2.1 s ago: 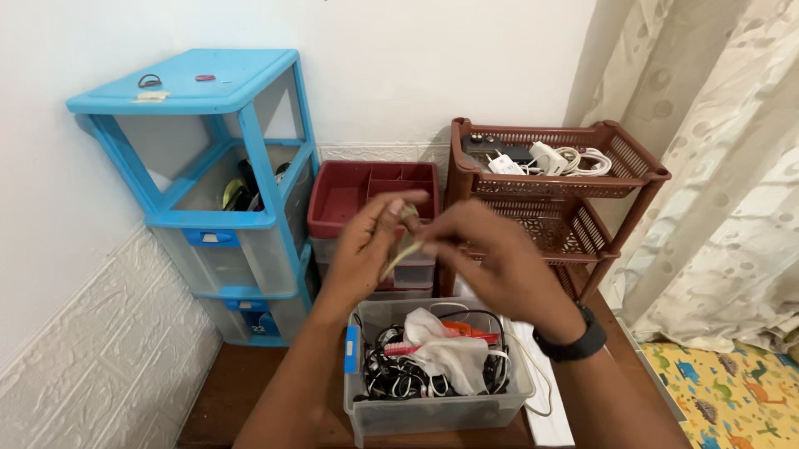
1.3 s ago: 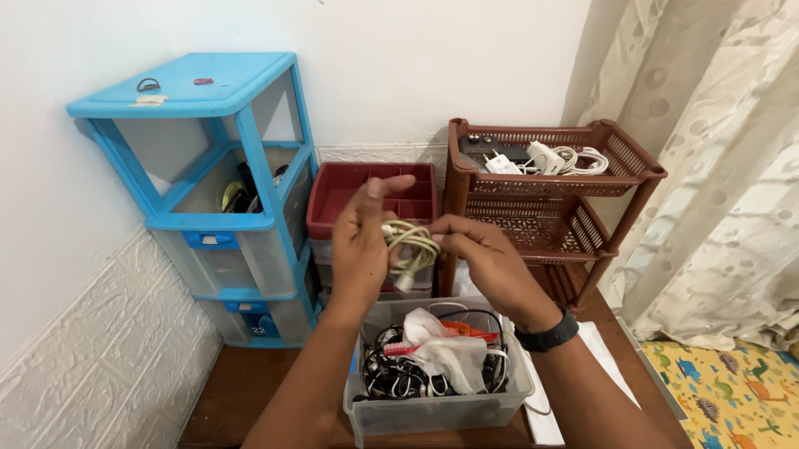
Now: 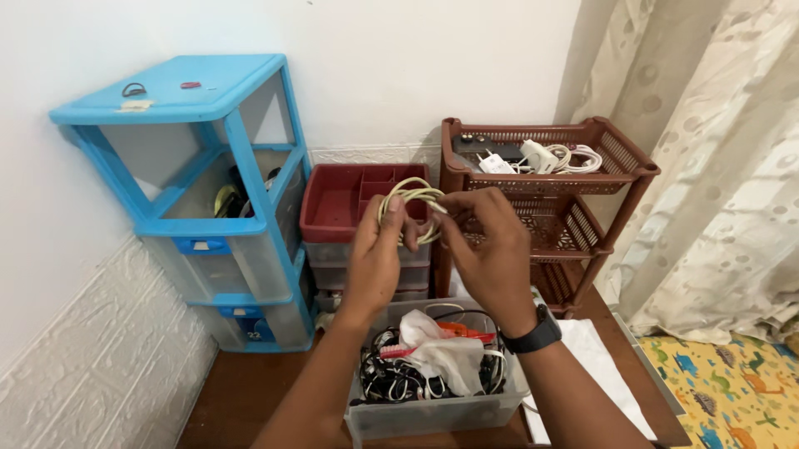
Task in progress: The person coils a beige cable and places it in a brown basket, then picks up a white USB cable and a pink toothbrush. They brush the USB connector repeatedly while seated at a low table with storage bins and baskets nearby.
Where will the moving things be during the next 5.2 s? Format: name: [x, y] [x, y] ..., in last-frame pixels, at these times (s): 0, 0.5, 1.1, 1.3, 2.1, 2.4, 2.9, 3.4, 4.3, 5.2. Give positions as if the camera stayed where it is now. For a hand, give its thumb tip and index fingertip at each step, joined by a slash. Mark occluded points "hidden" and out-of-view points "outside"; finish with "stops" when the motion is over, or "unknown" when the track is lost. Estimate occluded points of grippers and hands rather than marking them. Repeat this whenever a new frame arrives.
coiled beige cable: [413, 210] [414, 216] [417, 229] [424, 235] [440, 222] [439, 222] [450, 228] [431, 250] [421, 244] [433, 242]
left hand: [393, 199]/[412, 218] [375, 190]/[409, 216] [390, 219]/[420, 220] [400, 221]/[428, 224] [404, 220]/[414, 203] [390, 212]/[404, 201] [382, 219]/[390, 193] [431, 246]/[443, 245] [394, 215]/[408, 263] [385, 217]/[415, 258]
right hand: [441, 215]/[445, 200] [445, 223]/[453, 212] [438, 211]/[421, 195] [438, 212]/[431, 213] [468, 198]/[454, 204] [469, 195]/[456, 204] [471, 200]/[462, 203] [441, 228]/[434, 217] [463, 213]/[454, 197] [468, 210]/[466, 206]

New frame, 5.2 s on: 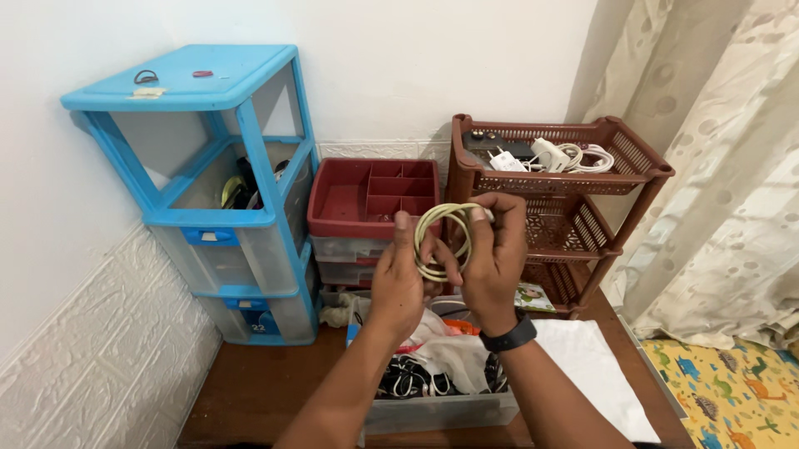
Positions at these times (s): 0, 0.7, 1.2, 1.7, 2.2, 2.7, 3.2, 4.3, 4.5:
coiled beige cable: [443, 241] [421, 230] [414, 235] [445, 237] [449, 236] [459, 240] [447, 243] [445, 237] [450, 235]
left hand: [395, 214]/[424, 256] [386, 211]/[404, 260] [360, 213]/[407, 253] [414, 229]/[459, 233] [422, 259]/[452, 248] [431, 265]/[463, 259] [420, 236]/[451, 255] [429, 246]/[441, 254] [431, 250]/[444, 252]
right hand: [480, 209]/[478, 205] [464, 228]/[460, 215] [451, 219]/[459, 217] [474, 200]/[483, 205] [473, 201]/[483, 203] [488, 191]/[497, 196] [494, 193]/[502, 197] [440, 251]/[441, 243] [450, 235]/[451, 231]

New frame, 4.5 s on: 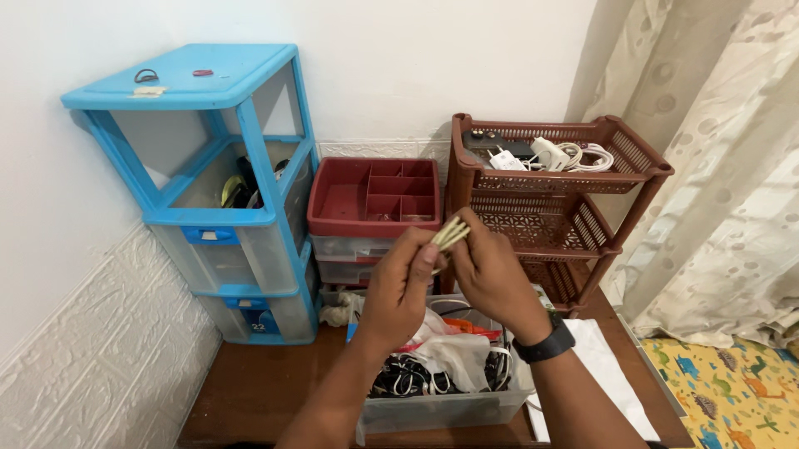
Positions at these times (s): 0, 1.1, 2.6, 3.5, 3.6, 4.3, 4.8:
coiled beige cable: [449, 233] [432, 241] [436, 250] [435, 241] [434, 240] [428, 256] [429, 256]
left hand: [431, 248]/[444, 251] [411, 229]/[432, 250] [416, 234]/[437, 249] [449, 268]/[442, 255] [451, 260]/[443, 251] [413, 240]/[439, 246] [403, 230]/[415, 265]
right hand: [450, 233]/[451, 230] [445, 233]/[454, 243] [431, 259]/[419, 230] [452, 231]/[444, 211] [453, 233]/[444, 212] [444, 236]/[442, 247] [449, 237]/[473, 248]

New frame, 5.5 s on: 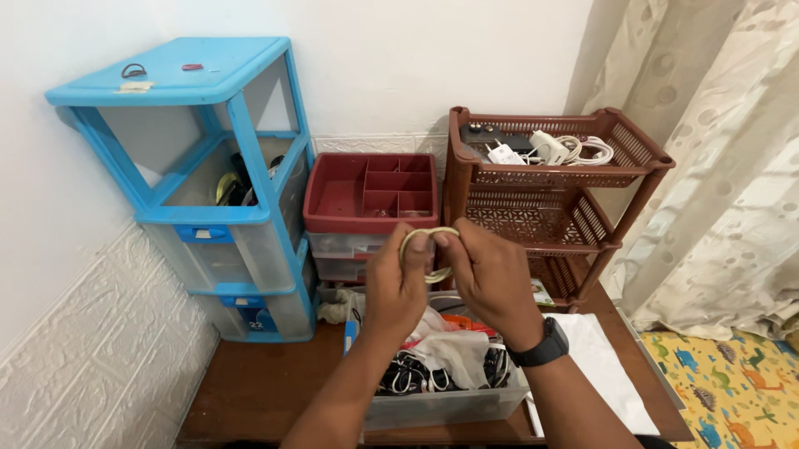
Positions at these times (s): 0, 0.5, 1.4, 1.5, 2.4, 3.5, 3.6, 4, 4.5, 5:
coiled beige cable: [429, 249] [413, 258] [394, 225] [387, 222] [429, 241] [419, 233] [423, 229] [423, 227] [407, 239] [429, 245]
left hand: [422, 235]/[428, 255] [380, 230]/[408, 270] [379, 217]/[389, 229] [365, 213]/[381, 229] [406, 238]/[422, 238] [402, 237]/[411, 238] [409, 242]/[417, 238] [408, 241]/[413, 233] [391, 234]/[394, 228] [411, 243]/[416, 238]
right hand: [445, 234]/[451, 246] [430, 243]/[432, 251] [462, 232]/[462, 232] [455, 246]/[449, 241] [473, 225]/[464, 227] [423, 252]/[435, 238] [424, 251]/[434, 232] [429, 253]/[425, 237] [432, 268]/[421, 271] [429, 278]/[429, 259]

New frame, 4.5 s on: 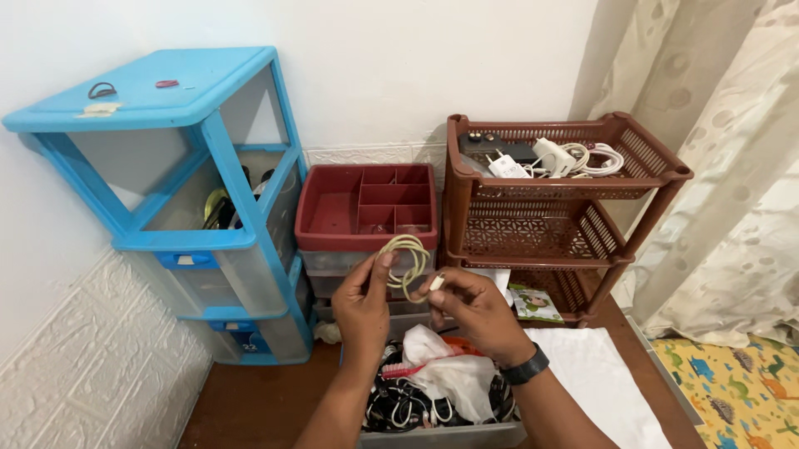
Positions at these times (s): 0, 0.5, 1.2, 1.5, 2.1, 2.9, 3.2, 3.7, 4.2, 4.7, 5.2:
coiled beige cable: [404, 264] [429, 269] [428, 262] [464, 214] [605, 137] [614, 164] stops
off-white USB cable: [553, 402] [553, 402] [553, 402] [553, 402] [553, 402] [553, 402] [449, 321] [432, 288] [436, 227] [479, 210] [440, 311]
left hand: [387, 259]/[391, 251] [409, 268]/[415, 262] [420, 268]/[413, 237] [449, 214]/[447, 186] [605, 152]/[592, 117] [463, 258]/[461, 252] [439, 321]/[441, 308] [438, 316]/[436, 299] [429, 299]/[440, 292] [426, 296]/[427, 321] [416, 301]/[411, 305]
right hand: [432, 294]/[421, 296] [429, 305]/[429, 283] [450, 267]/[447, 245] [495, 223]/[502, 197] [622, 154]/[631, 137] [483, 267]/[483, 255] [459, 330]/[459, 314] [445, 280]/[453, 274] [439, 199]/[449, 197] [530, 129]/[542, 135] [463, 307]/[444, 299]

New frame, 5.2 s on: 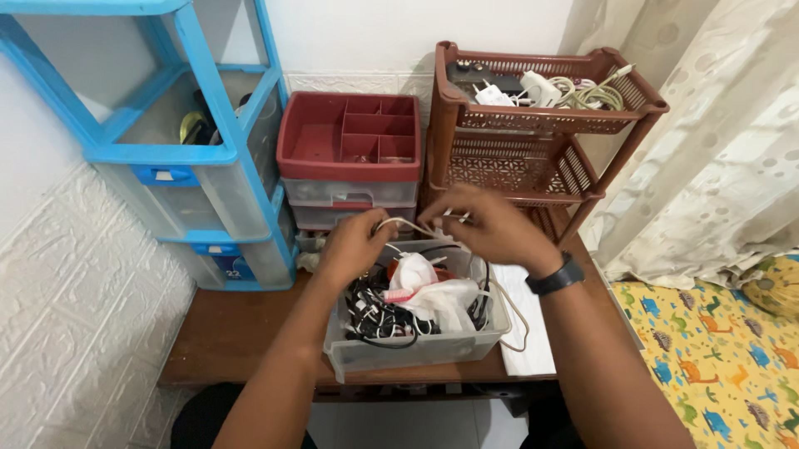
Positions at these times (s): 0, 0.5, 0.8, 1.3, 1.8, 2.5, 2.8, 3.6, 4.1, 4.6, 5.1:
off-white USB cable: [418, 228] [410, 256] [379, 240] stops
pink toothbrush: [402, 296] [402, 296] [394, 303] [395, 284] [349, 239] [325, 104] [315, 113] [299, 116] [307, 149] stops
orange spray bottle: [439, 276] [433, 278] [431, 279] [420, 255] [459, 181] [387, 100] [381, 106] [365, 93] [319, 104] [319, 120] [319, 120]
crumpled white cloth: [432, 293] [432, 293] [432, 293] [428, 301] [352, 263] [353, 259] [353, 259] [353, 259] [353, 259] [362, 271] [380, 323]
left hand: [394, 226]/[390, 231] [390, 277]/[392, 266] [394, 316]/[387, 297] [380, 296]/[382, 273] [350, 194]/[345, 176] [308, 81]/[294, 67] [292, 84]/[278, 68] [300, 129]/[302, 109] [301, 158]/[301, 144] [369, 227]/[363, 196] [395, 299]/[385, 297]
right hand: [441, 226]/[423, 219] [428, 265]/[418, 262] [424, 289]/[412, 265] [420, 288]/[412, 247] [450, 179]/[470, 172] [376, 134]/[391, 101] [378, 135]/[396, 105] [349, 118]/[376, 84] [318, 139]/[332, 101] [393, 215]/[391, 213] [401, 239]/[408, 239]

